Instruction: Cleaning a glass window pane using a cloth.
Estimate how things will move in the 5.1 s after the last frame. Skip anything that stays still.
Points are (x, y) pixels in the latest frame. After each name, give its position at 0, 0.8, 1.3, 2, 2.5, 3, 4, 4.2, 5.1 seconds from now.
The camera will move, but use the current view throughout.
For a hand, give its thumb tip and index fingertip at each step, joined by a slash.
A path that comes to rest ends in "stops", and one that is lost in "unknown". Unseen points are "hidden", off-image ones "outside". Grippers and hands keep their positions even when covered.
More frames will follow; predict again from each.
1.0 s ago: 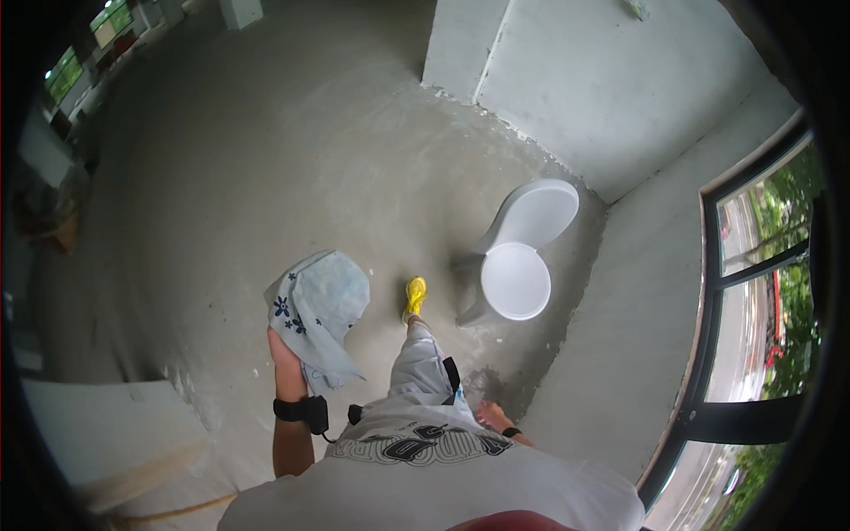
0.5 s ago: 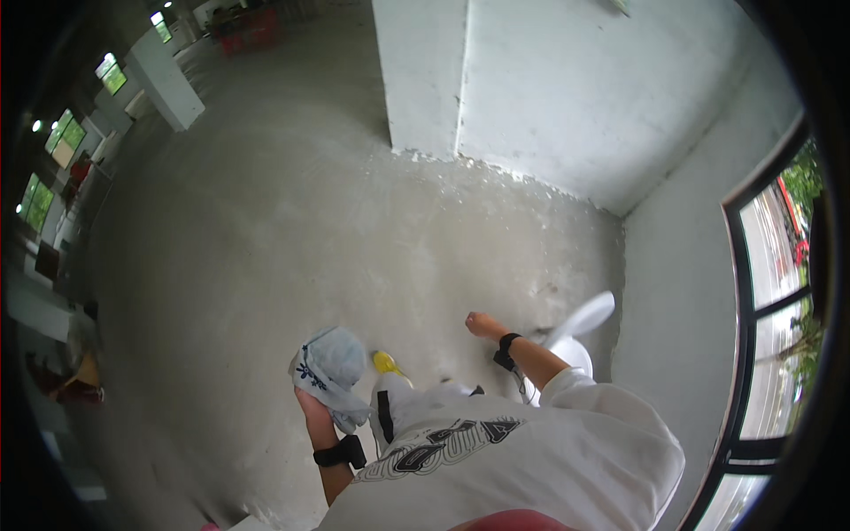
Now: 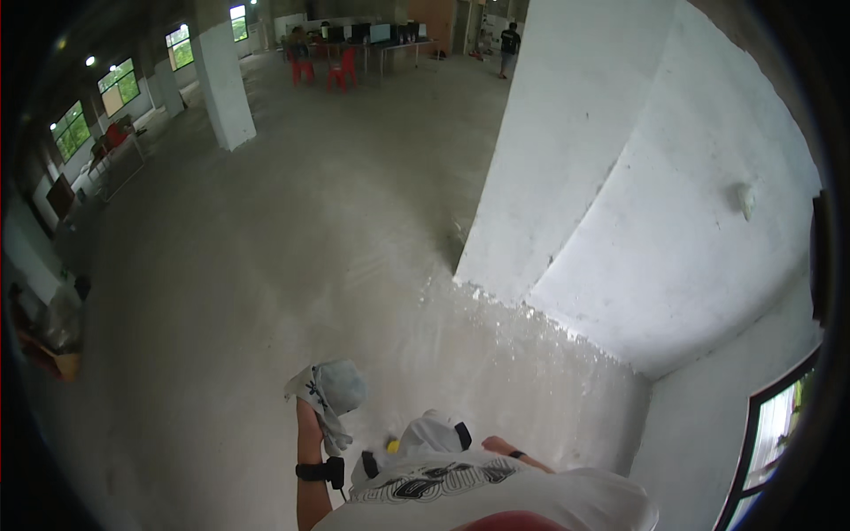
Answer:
light blue-grey cloth with dark flower print: hidden hidden hidden hidden hidden (558, 112) (634, 135) (639, 136) (680, 161)
right hand: (479, 447)/(480, 451) (431, 235)/(432, 238) (440, 250)/(442, 253) (482, 169)/(481, 174) (503, 192)/(500, 197) (552, 193)/(549, 197) (639, 165)/(637, 167) (648, 158)/(645, 160) (686, 162)/(686, 163)

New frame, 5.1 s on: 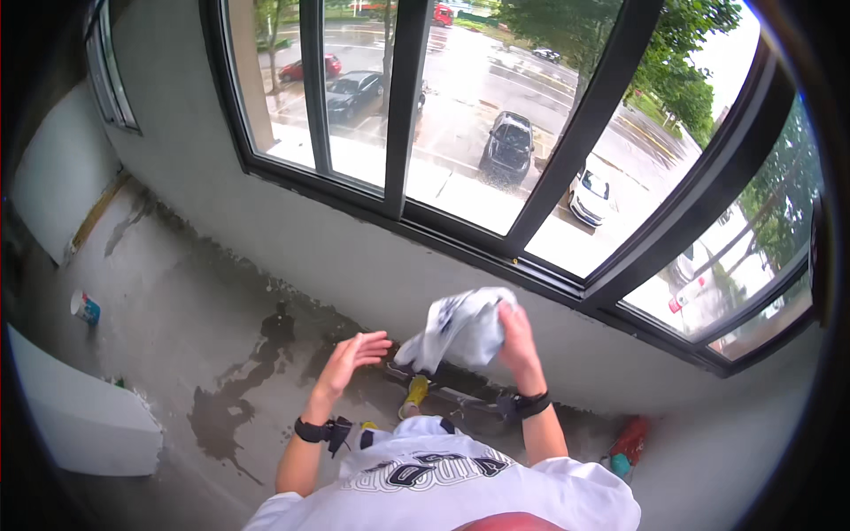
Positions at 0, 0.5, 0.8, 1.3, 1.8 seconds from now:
light blue-grey cloth with dark flower print: (462, 327) (578, 102) (477, 168) hidden hidden
left hand: (360, 333)/(384, 335) (376, 276)/(395, 280) (373, 241)/(393, 247) (347, 248)/(365, 254) (347, 235)/(364, 241)
right hand: (499, 306)/(484, 298) (558, 108)/(558, 74) (480, 190)/(466, 166) unknown

